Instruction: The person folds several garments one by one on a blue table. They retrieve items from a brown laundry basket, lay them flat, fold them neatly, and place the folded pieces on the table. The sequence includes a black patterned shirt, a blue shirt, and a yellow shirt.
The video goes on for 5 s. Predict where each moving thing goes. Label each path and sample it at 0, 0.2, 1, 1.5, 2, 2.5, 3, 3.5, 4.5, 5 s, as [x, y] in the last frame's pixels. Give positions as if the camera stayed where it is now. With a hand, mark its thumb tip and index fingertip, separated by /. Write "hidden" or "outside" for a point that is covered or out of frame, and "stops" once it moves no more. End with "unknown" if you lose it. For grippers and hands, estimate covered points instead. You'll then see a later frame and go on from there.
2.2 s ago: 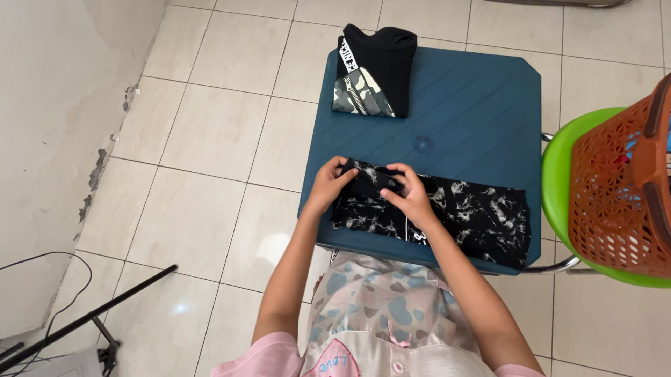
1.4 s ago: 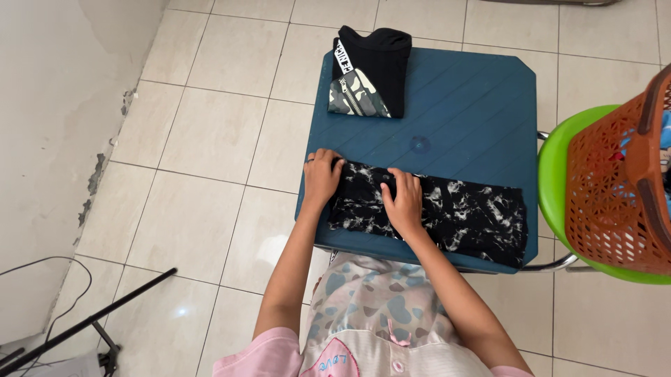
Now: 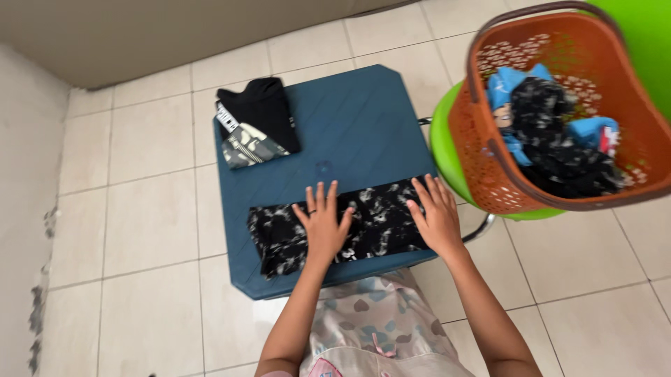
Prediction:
black tie-dye pants: [556, 136] [556, 136] [537, 143] [541, 140] [538, 113] [417, 138] [357, 192] [361, 193] [358, 208] [360, 206]
left hand: [351, 209]/[333, 183] [405, 202]/[394, 169] [542, 130]/[565, 86] [546, 108]/[536, 101] [501, 100]/[487, 103] [339, 164]/[336, 167] [287, 213]/[289, 206] [294, 223]/[292, 200] [340, 250]/[345, 228] [358, 244]/[343, 245]
right hand: [409, 202]/[415, 179] [436, 209]/[437, 183] [555, 180]/[588, 141] [574, 156]/[586, 150] [594, 124]/[605, 132] [419, 159]/[441, 154] [359, 229]/[364, 224] [354, 241]/[357, 213] [338, 191]/[332, 184] [334, 200]/[335, 189]

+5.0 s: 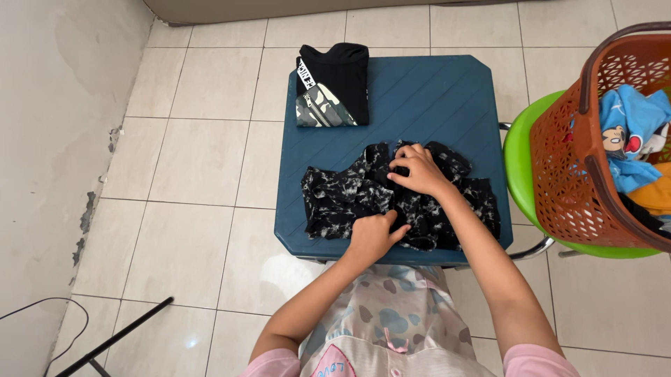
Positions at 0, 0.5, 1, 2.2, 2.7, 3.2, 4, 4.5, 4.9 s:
black tie-dye pants: [411, 194] [388, 180] [399, 171] [424, 185] [418, 201] [414, 195] [406, 205] stops
left hand: [406, 229]/[391, 226] [351, 196]/[340, 180] [352, 171]/[346, 140] [358, 159]/[348, 149] [350, 179]/[339, 178] [351, 181]/[337, 176] [333, 184]/[333, 188] [344, 177]/[332, 177] [343, 179]/[331, 180]
right hand: [390, 180]/[393, 170] [419, 149]/[422, 144] [450, 144]/[454, 140] [495, 150]/[496, 149] [440, 172]/[455, 153] [465, 166]/[476, 150] [482, 186]/[476, 182] [460, 180]/[469, 184] [457, 178]/[473, 174]

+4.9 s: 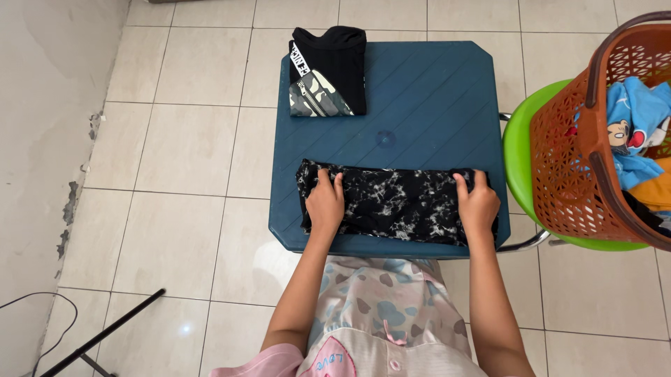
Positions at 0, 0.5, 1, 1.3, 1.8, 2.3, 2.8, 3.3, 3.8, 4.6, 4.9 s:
black tie-dye shirt with white lettering: hidden hidden hidden hidden hidden hidden hidden hidden [399, 207] [345, 197] [343, 199]
black tie-dye pants: [401, 203] [393, 205] [393, 205] [393, 205] [393, 205] [393, 205] [393, 205] [407, 208] [357, 201] hidden hidden
left hand: [339, 176]/[327, 175] [373, 185]/[379, 162] [363, 172]/[354, 157] [350, 171]/[345, 169] [339, 170]/[332, 169] [374, 192]/[368, 168] [404, 198]/[402, 170] [404, 201]/[403, 171] [393, 194]/[392, 163] [313, 190]/[306, 170] [312, 198]/[300, 173]
right hand: [456, 175]/[471, 170] [401, 188]/[404, 164] [402, 190]/[415, 169] [435, 182]/[443, 168] [451, 170]/[458, 171] [398, 189]/[409, 167] [454, 207]/[500, 199] [460, 205]/[465, 207] [425, 205]/[413, 185] [372, 194]/[380, 167] [369, 194]/[379, 168]

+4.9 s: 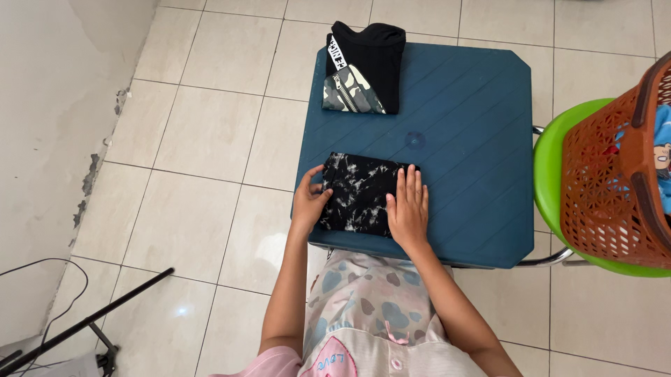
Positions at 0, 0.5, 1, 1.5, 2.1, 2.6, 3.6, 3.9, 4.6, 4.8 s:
black tie-dye shirt with white lettering: [365, 196] [369, 197] [369, 197] [369, 197] [383, 187] [385, 180] [384, 184] stops
left hand: [331, 192]/[322, 166] [395, 190]/[396, 164] [360, 177]/[356, 155] [353, 173]/[345, 152] [361, 173]/[358, 156] [359, 167]/[350, 149] [391, 199]/[373, 161] [392, 203]/[374, 163] [354, 168]/[340, 166] [355, 170]/[342, 171]
right hand: [389, 194]/[402, 170] [385, 198]/[400, 171] [389, 197]/[400, 173] [408, 192]/[423, 180] [398, 187]/[412, 177] [369, 227]/[349, 211] [417, 144]/[420, 144] [413, 136]/[414, 133] [412, 176]/[418, 174] [404, 185]/[416, 183]

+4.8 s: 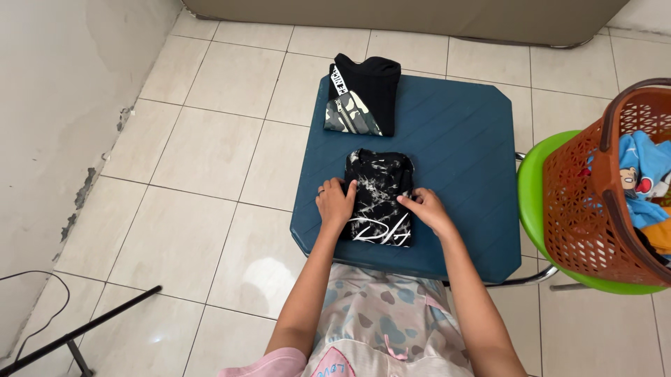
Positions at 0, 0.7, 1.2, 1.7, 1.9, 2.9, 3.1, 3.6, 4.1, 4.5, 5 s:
black tie-dye shirt with white lettering: [379, 198] [379, 196] [378, 197] [380, 196] [381, 193] [363, 88] [363, 87] [362, 84] [361, 92] stops
left hand: [354, 182]/[341, 183] [352, 182]/[341, 181] [353, 182]/[341, 181] [356, 182]/[345, 184] [355, 179]/[346, 178] [340, 72]/[329, 50] [342, 71]/[331, 51] [339, 73]/[325, 41] [361, 70]/[354, 48] [361, 74]/[354, 52] [385, 137]/[378, 104]
right hand: [400, 198]/[410, 197] [395, 201]/[410, 196] [394, 200]/[408, 197] [395, 200]/[411, 205] [400, 195]/[402, 191] [382, 96]/[405, 52] [382, 93]/[406, 52] [383, 92]/[401, 52] [368, 75]/[373, 55] [372, 80]/[374, 61] [401, 134]/[400, 117]

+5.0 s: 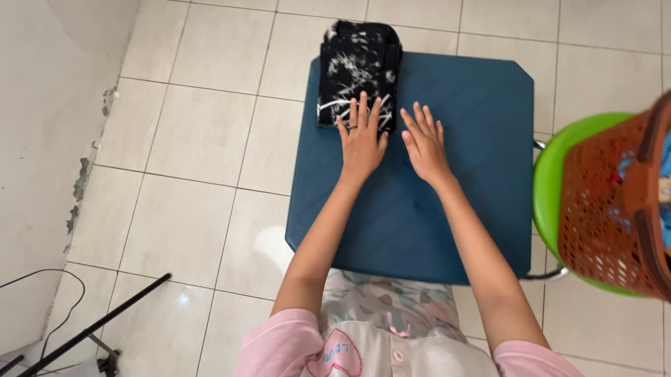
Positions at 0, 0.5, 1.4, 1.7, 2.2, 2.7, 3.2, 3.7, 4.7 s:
blue cartoon shirt: outside outside outside outside [663, 155] outside outside outside [452, 196]
left hand: [386, 135]/[377, 100] [432, 205]/[434, 174] outside outside [647, 188]/[659, 181] outside outside outside [453, 206]/[446, 172]
right hand: [404, 133]/[403, 112] [456, 210]/[458, 190] outside outside outside outside outside outside [496, 180]/[487, 159]

